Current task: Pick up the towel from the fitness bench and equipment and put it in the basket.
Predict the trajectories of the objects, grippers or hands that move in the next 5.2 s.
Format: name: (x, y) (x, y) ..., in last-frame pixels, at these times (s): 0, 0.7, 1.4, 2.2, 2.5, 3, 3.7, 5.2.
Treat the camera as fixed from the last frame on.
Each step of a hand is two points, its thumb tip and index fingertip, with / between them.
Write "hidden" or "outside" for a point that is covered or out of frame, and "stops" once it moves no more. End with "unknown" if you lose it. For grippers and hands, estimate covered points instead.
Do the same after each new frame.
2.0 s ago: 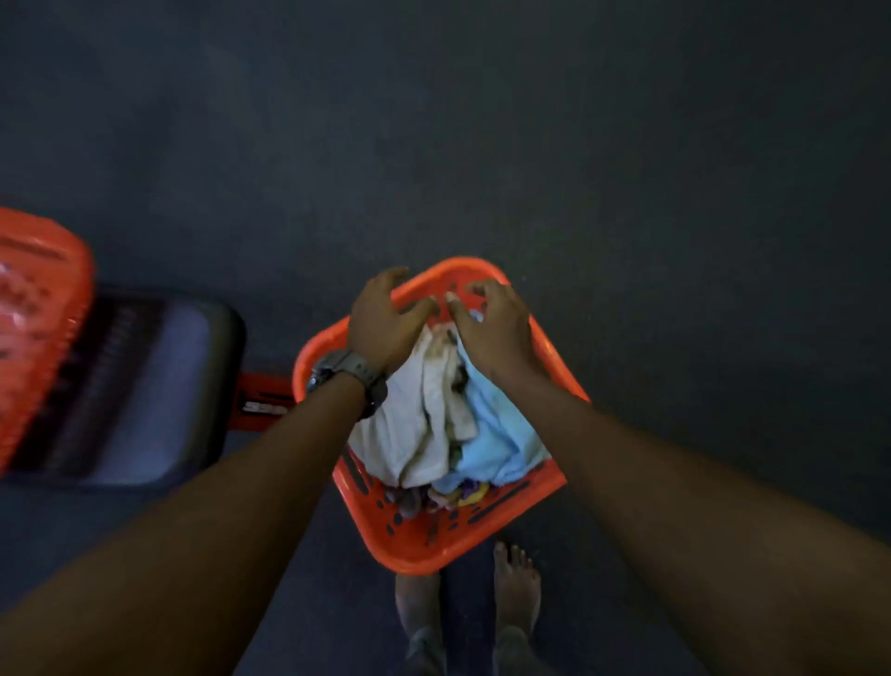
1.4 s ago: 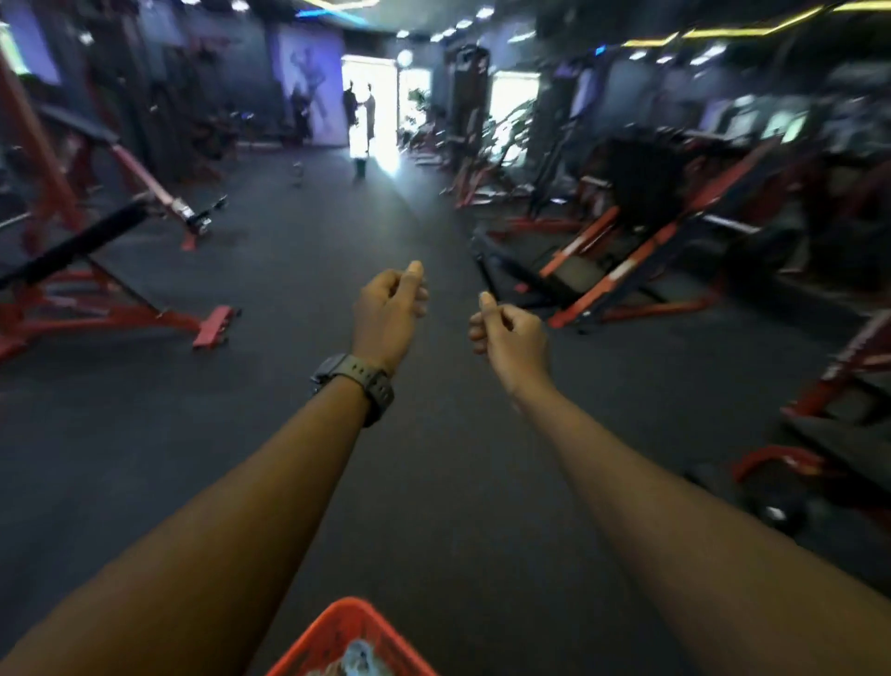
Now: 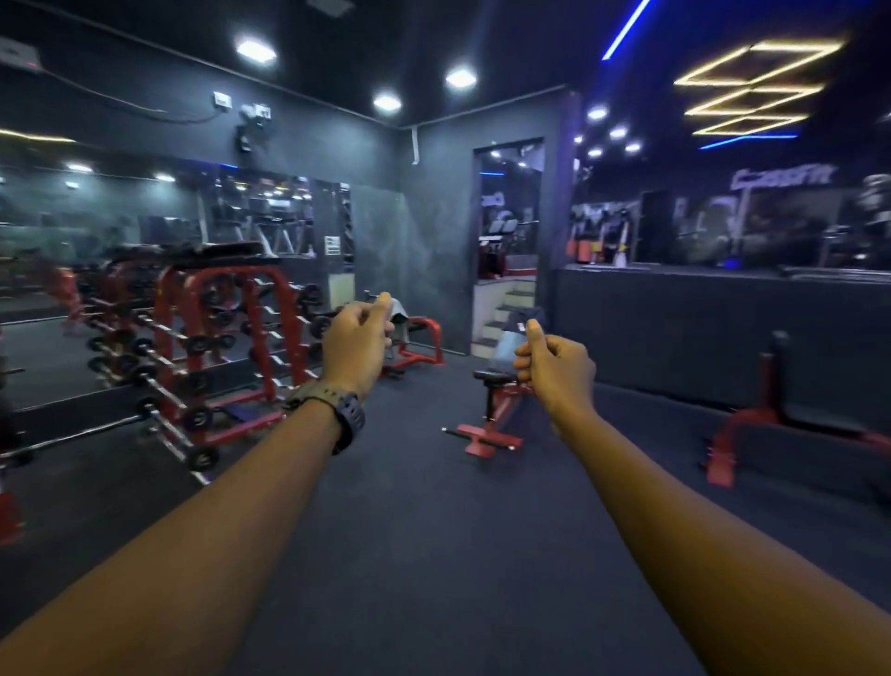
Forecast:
left hand: (385, 295)/(393, 324) (459, 294)/(467, 318) (454, 273)/(461, 289) (406, 261)/(411, 270) (411, 261)/(415, 269) (415, 262)/(419, 269) (445, 263)/(448, 269) (508, 283)/(509, 288)
right hand: (532, 321)/(516, 358) (576, 331)/(557, 362) (527, 293)/(516, 313) (453, 276)/(447, 287) (455, 274)/(449, 283) (448, 274)/(444, 282) (472, 275)/(468, 281) (517, 294)/(516, 300)

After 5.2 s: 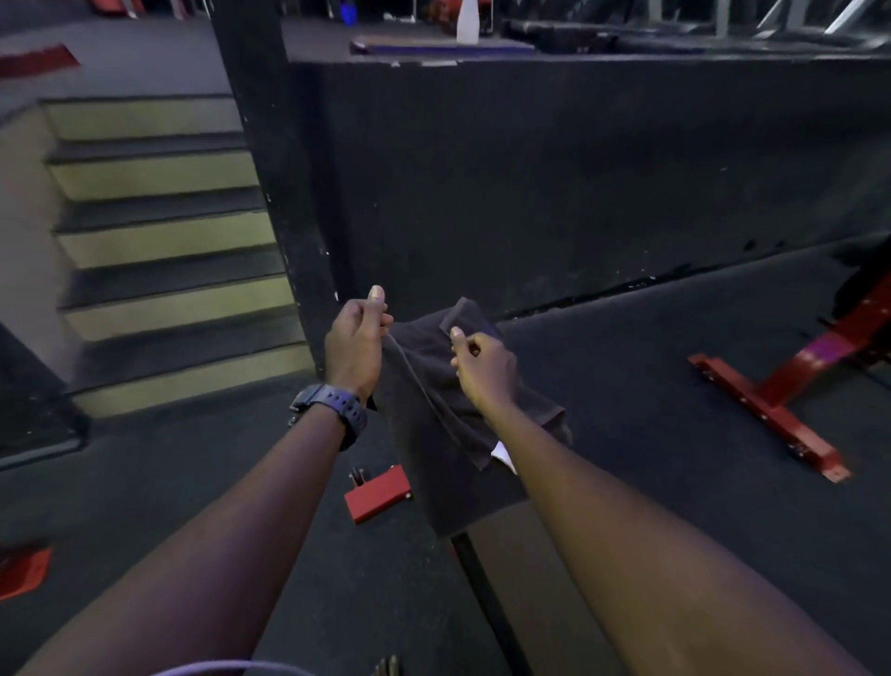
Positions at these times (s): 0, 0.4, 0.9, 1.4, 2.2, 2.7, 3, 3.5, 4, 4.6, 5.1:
dark brown towel: (452, 418) (472, 400) (424, 383) (39, 297) outside outside outside outside outside hidden hidden
left hand: (377, 286)/(390, 315) (377, 284)/(390, 308) (322, 229)/(341, 253) outside unknown
right hand: (456, 328)/(456, 363) (380, 355)/(417, 326) (368, 304)/(369, 293) outside unknown

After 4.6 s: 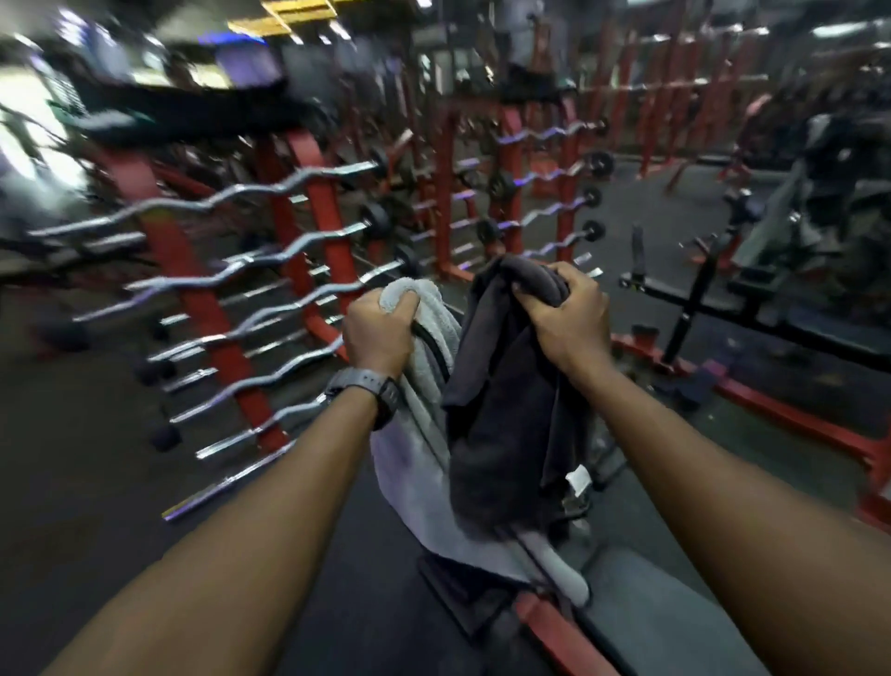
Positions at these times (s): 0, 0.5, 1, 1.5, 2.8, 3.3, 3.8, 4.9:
dark brown towel: (512, 397) (155, 295) outside outside outside outside outside outside
light gray towel with black trim: (420, 446) outside outside outside outside outside outside outside
left hand: (411, 288)/(407, 313) outside unknown
right hand: (515, 283)/(530, 289) (31, 77)/(77, 103) outside outside outside outside outside outside

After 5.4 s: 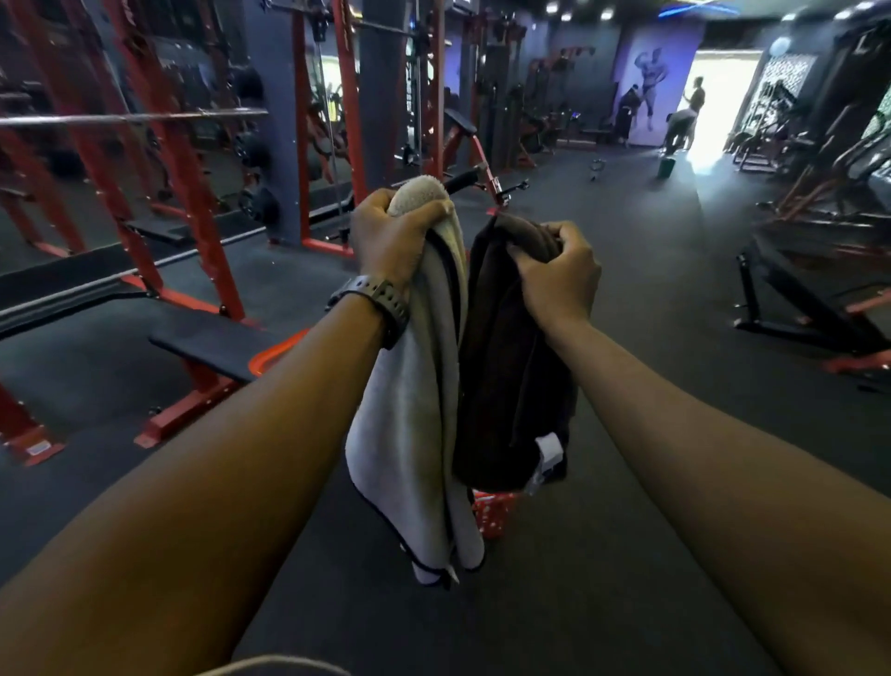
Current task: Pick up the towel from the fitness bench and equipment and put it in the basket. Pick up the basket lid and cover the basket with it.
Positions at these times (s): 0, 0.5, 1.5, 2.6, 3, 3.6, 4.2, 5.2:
dark brown towel: (512, 362) (491, 285) (472, 424) (472, 436) (464, 422) stops
light gray towel with black trim: (412, 397) (444, 329) (445, 462) stops
orange perforated basket lid: (278, 354) (278, 354) (278, 354) (278, 354) (278, 354) (278, 354) (319, 368) (417, 361)
left hand: (450, 201)/(426, 205) (469, 231)/(457, 237) (463, 410)/(458, 413) (447, 409)/(447, 414) (342, 316)/(346, 325) (300, 338)/(311, 348) (295, 392)/(283, 394) (364, 379)/(366, 382)
right hand: (512, 238)/(532, 240) (485, 255)/(495, 256) (468, 413)/(474, 402) (457, 410)/(464, 410) (362, 322)/(366, 323) (341, 331)/(344, 333) (368, 353)/(369, 348) (483, 350)/(484, 348)

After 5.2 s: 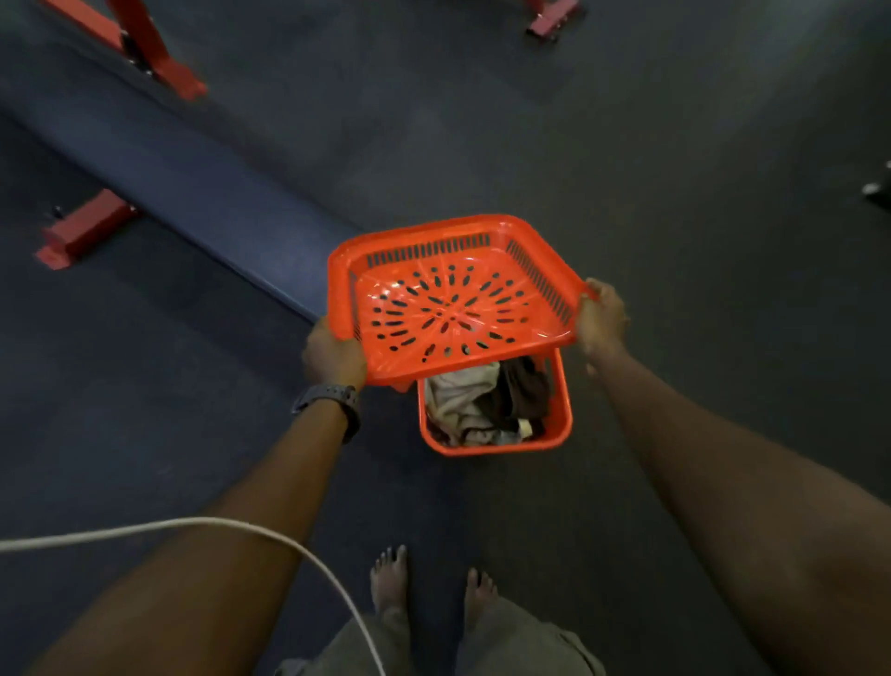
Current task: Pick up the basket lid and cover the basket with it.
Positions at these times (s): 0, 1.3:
orange perforated basket lid: (451, 304) (527, 372)
left hand: (346, 333)/(351, 331) (505, 339)/(420, 315)
right hand: (582, 297)/(579, 285) (595, 330)/(622, 303)

